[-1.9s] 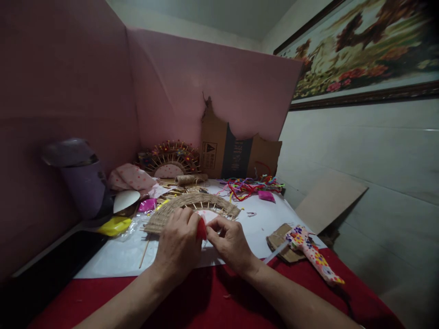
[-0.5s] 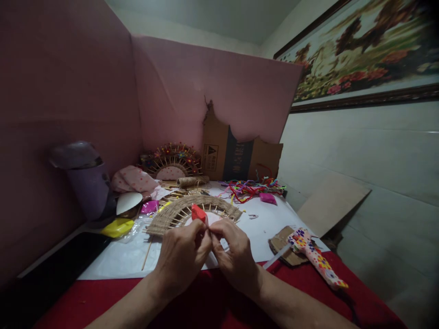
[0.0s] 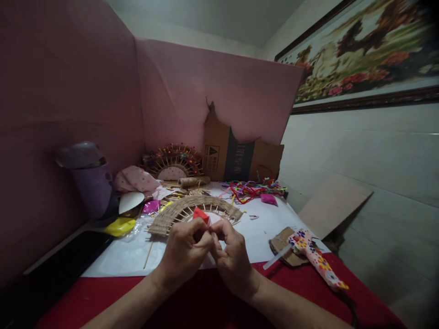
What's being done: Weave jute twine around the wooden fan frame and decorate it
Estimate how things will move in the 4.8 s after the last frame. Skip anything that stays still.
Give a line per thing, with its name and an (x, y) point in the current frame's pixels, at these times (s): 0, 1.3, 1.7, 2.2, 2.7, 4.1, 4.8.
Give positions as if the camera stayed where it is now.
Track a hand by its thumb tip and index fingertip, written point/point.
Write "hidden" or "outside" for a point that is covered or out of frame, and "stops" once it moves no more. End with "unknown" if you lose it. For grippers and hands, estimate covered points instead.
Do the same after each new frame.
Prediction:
red clay in clear plastic bag: (201, 217) (205, 222) (205, 229) (203, 234) (204, 237) (205, 229) (203, 230)
left hand: (205, 231)/(204, 244) (206, 227)/(209, 216) (203, 229)/(202, 225) (202, 228)/(199, 231) stops
right hand: (213, 232)/(212, 235) (220, 224)/(211, 216) (214, 229)/(207, 221) (210, 234)/(203, 233) (207, 233)/(209, 236) (216, 220)/(213, 217) (213, 225)/(211, 226)

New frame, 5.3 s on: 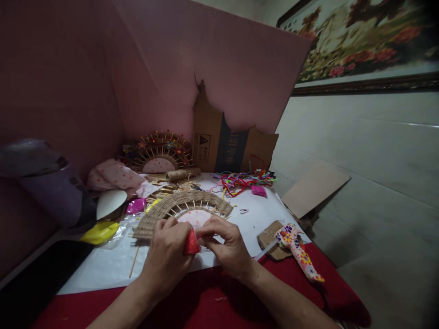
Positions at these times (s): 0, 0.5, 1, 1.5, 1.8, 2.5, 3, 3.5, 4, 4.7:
right hand: (199, 239)/(194, 237) (212, 220)/(213, 224) (213, 215)/(212, 218) (217, 211)/(214, 213) (226, 203)/(226, 209) (230, 191)/(231, 193) (230, 192)/(230, 191) unknown

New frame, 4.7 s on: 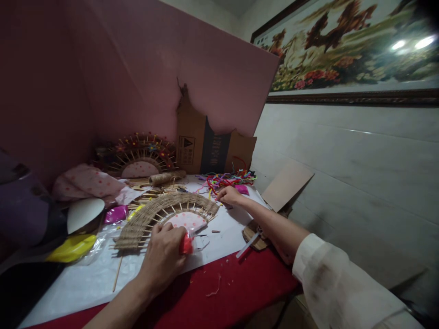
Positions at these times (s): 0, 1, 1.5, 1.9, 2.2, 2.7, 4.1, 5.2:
red clay in clear plastic bag: (187, 243) (187, 244) (179, 236) (174, 235) (176, 236) (180, 242) stops
left hand: (182, 244)/(183, 248) (181, 245)/(183, 247) (179, 237)/(179, 236) (177, 235)/(176, 236) (178, 235)/(177, 237) (182, 239)/(179, 245) stops
right hand: (215, 198)/(215, 195) (221, 199)/(216, 199) (191, 226)/(193, 235) (184, 238)/(183, 236) (190, 232)/(179, 230) (187, 240)/(179, 240) (201, 220)/(197, 222) (199, 226)/(196, 225)

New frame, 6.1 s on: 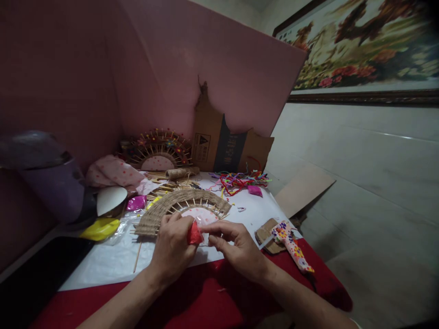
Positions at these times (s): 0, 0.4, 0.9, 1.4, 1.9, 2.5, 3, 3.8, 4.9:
right hand: (210, 237)/(199, 229) (212, 240)/(202, 232) (232, 188)/(231, 190) (207, 182)/(212, 182) (201, 179)/(200, 178) (191, 179)/(192, 180) (187, 183)/(188, 179) (194, 184)/(188, 185) (194, 187)/(187, 187)

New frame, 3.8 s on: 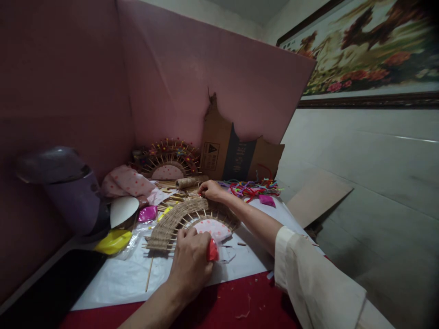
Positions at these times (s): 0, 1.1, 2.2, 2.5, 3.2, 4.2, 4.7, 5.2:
red clay in clear plastic bag: (213, 249) (214, 250) (213, 250) (214, 250) (214, 250) (201, 239) (204, 242) (206, 242)
left hand: (204, 251)/(209, 253) (205, 251)/(209, 253) (205, 251)/(209, 252) (205, 251)/(209, 252) (205, 252)/(209, 252) (203, 234)/(203, 239) (206, 239)/(206, 239) (209, 240)/(207, 243)
right hand: (204, 193)/(198, 194) (205, 196)/(198, 196) (197, 194)/(200, 197) (196, 192)/(200, 197) (196, 196)/(199, 196) (217, 237)/(206, 238) (214, 238)/(203, 242) (213, 241)/(214, 247)

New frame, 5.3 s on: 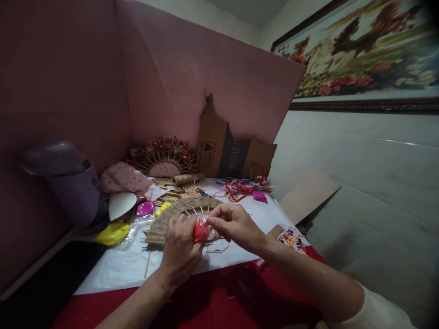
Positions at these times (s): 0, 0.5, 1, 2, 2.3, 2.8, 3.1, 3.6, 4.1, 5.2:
red clay in clear plastic bag: (201, 231) (200, 230) (202, 231) (202, 232) (202, 232) (199, 228) (202, 231) (199, 234) (201, 240) (205, 243)
left hand: (202, 229)/(201, 231) (203, 227)/(200, 232) (203, 231)/(202, 231) (201, 232)/(204, 229) (200, 232)/(204, 230) (204, 232)/(204, 232) (202, 233)/(205, 230) (200, 234)/(204, 231) (205, 236)/(204, 231) (203, 241)/(207, 234)
right hand: (208, 219)/(212, 225) (219, 208)/(221, 217) (213, 227)/(207, 226) (218, 210)/(222, 219) (216, 216)/(215, 220) (218, 229)/(209, 230) (221, 232)/(205, 229) (235, 257)/(198, 241) (239, 249)/(201, 249) (191, 194)/(198, 201)

